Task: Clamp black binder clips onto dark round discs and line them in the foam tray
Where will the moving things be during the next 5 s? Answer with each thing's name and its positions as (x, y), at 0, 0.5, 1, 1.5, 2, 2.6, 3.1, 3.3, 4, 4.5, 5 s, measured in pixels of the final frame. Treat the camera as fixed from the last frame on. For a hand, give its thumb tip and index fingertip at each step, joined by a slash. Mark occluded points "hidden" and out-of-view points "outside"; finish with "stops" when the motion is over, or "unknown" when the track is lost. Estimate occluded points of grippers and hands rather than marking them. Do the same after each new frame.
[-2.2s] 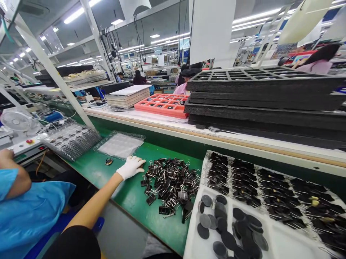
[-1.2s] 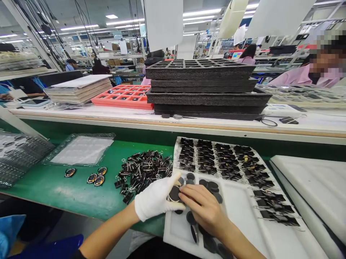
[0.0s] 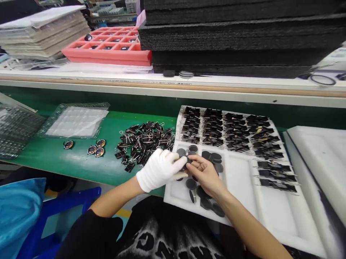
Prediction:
round watch case: (185, 163) (186, 160) (185, 158) (188, 157) (191, 160) (191, 161) (190, 162) (190, 162) (191, 166) (188, 171) (195, 159)
dark round disc: (185, 161) (186, 159) (187, 158) (189, 157) (191, 159) (191, 160) (190, 161) (190, 161) (191, 165) (188, 170) (195, 158)
black binder clip: hidden hidden hidden hidden hidden hidden hidden (167, 137) (185, 157) (179, 164) (174, 153)
left hand: (184, 169)/(179, 158) (186, 164)/(184, 153) (178, 152)/(177, 157) (184, 153)/(179, 158) (165, 132)/(160, 136) (160, 130)/(154, 135) (162, 134)/(162, 134) (166, 141)/(166, 134) (179, 159)/(176, 160) (176, 170)/(168, 168) (166, 153)/(162, 160)
right hand: (187, 163)/(186, 159) (192, 161)/(188, 159) (193, 158)/(190, 159) (195, 157)/(192, 158) (193, 159)/(189, 156) (192, 161)/(191, 158) (192, 161)/(189, 158) (192, 161)/(189, 158) (190, 167)/(189, 160) (187, 173)/(185, 166) (197, 159)/(195, 154)

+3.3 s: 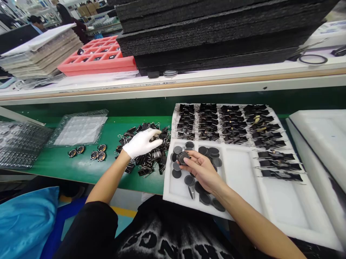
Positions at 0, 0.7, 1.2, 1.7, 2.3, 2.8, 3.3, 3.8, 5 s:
round watch case: (183, 158) (184, 163) (181, 167) (188, 155) (168, 155) (125, 125) (127, 125) (127, 127) (126, 129)
dark round disc: (183, 158) (184, 162) (181, 166) (188, 155) (168, 155) (125, 125) (127, 124) (126, 127) (126, 129)
black binder clip: (162, 136) (178, 154) (174, 162) (169, 151) (115, 131) (123, 132) stops
left hand: (161, 140)/(162, 133) (172, 156)/(170, 158) (172, 168)/(163, 166) (160, 152)/(158, 159) (114, 124)/(108, 133) (119, 116)/(118, 120) (118, 118)/(118, 120) (118, 119)/(118, 119) (118, 121)/(118, 117)
right hand: (184, 158)/(184, 155) (183, 164)/(182, 157) (180, 169)/(179, 163) (189, 155)/(188, 151) (166, 153)/(166, 145) (124, 126)/(123, 123) (127, 128)/(124, 126) (128, 132)/(124, 127) (126, 134)/(124, 128)

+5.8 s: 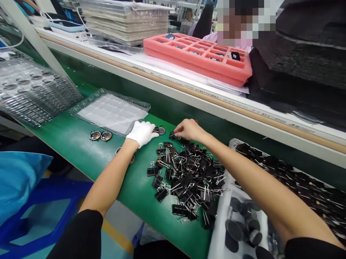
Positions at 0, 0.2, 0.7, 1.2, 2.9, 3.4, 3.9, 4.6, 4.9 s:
round watch case: (161, 131) (159, 133) (156, 133) (156, 134) (202, 162) outside outside stops
dark round disc: (161, 130) (159, 132) (156, 132) (156, 134) (202, 160) outside outside stops
black binder clip: (156, 131) (155, 132) (153, 132) hidden (191, 158) outside outside stops
black binder clip: (172, 135) (166, 135) (162, 133) hidden (214, 166) outside outside stops
left hand: (158, 133)/(153, 130) (158, 137)/(156, 127) (156, 138)/(150, 132) (155, 138)/(149, 132) (182, 137)/(184, 147) unknown
right hand: (175, 136)/(173, 135) (169, 134)/(167, 133) (163, 132)/(164, 131) (159, 112)/(160, 117) (205, 167)/(201, 159) outside outside (196, 140)/(201, 140) (234, 190)/(233, 192)

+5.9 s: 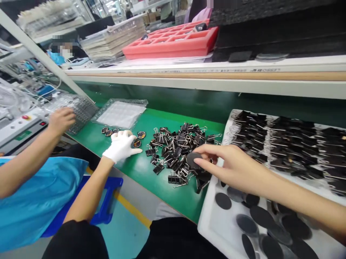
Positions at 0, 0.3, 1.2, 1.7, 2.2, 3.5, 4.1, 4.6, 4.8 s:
round watch case: (136, 143) (137, 143) (212, 151) (215, 137) (208, 132) (208, 133) (210, 139) (208, 146) (213, 146)
dark round disc: (194, 160) (178, 143) (214, 149) (217, 135) (212, 130) (214, 129) (216, 136) (212, 143) (216, 143)
black binder clip: hidden hidden hidden (152, 120) (202, 127) (203, 133) (205, 137) (207, 141) (207, 143)
left hand: (140, 149)/(135, 140) (143, 146)/(136, 139) (191, 135)/(186, 123) (154, 118)/(148, 123) (202, 129)/(195, 126) (206, 137)/(208, 132) (193, 119)/(195, 114) (193, 132)/(196, 118) (201, 143)/(187, 144)
right hand: (197, 159)/(194, 161) (178, 142)/(177, 146) (209, 153)/(206, 145) (216, 133)/(216, 133) (215, 125)/(217, 125) (215, 132)/(209, 122) (212, 136)/(209, 131) (211, 145)/(206, 139) (213, 147)/(211, 139)

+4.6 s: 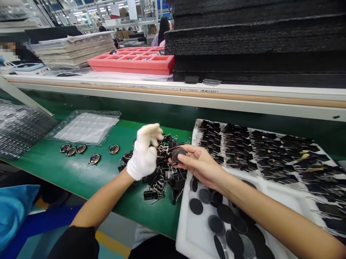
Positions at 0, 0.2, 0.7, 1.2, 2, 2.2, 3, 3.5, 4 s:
round watch case: (179, 155) (183, 155) (183, 158) (187, 151) (124, 116) (125, 116) (167, 143) (164, 137) (167, 142)
dark round disc: (179, 154) (183, 154) (183, 157) (187, 150) (124, 115) (125, 116) (167, 141) (164, 136) (167, 141)
black binder clip: (176, 152) (177, 153) (177, 151) (181, 153) (122, 123) (123, 122) (143, 133) (159, 141) hidden
black binder clip: hidden hidden hidden hidden hidden (140, 137) (171, 142) (177, 140) (175, 141)
left hand: (161, 146)/(164, 132) (171, 154)/(159, 157) (171, 157)/(156, 161) (176, 163)/(162, 166) (118, 113)/(124, 122) (118, 113)/(127, 122) (170, 153)/(167, 151) (161, 133)/(161, 139) (165, 137)/(161, 144)
right hand: (177, 156)/(174, 151) (180, 158)/(179, 150) (182, 159)/(180, 152) (183, 157)/(182, 150) (142, 141)/(139, 146) (144, 138)/(145, 140) (168, 147)/(170, 141) (183, 139)/(184, 135) (179, 142)/(181, 138)

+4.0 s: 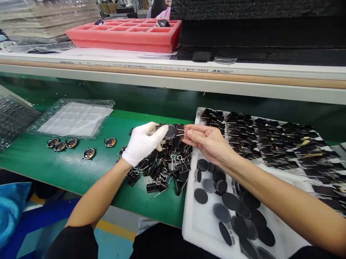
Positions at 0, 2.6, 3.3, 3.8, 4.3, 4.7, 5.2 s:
round watch case: (110, 142) (113, 143) (135, 129) (147, 140) (150, 150) (159, 137) (163, 146)
dark round disc: hidden hidden (205, 166) (204, 167) (153, 149) (165, 136) (167, 144)
left hand: (168, 127)/(164, 135) (119, 147)/(116, 140) (138, 133)/(136, 132) (152, 145)/(150, 137) (158, 154)/(154, 147) (134, 136)/(130, 137) (124, 125)/(123, 131)
right hand: (185, 132)/(185, 128) (195, 156)/(196, 158) (208, 165)/(207, 164) (207, 166)/(202, 169) (150, 153)/(153, 138) (160, 137)/(163, 133) (164, 146)/(166, 140)

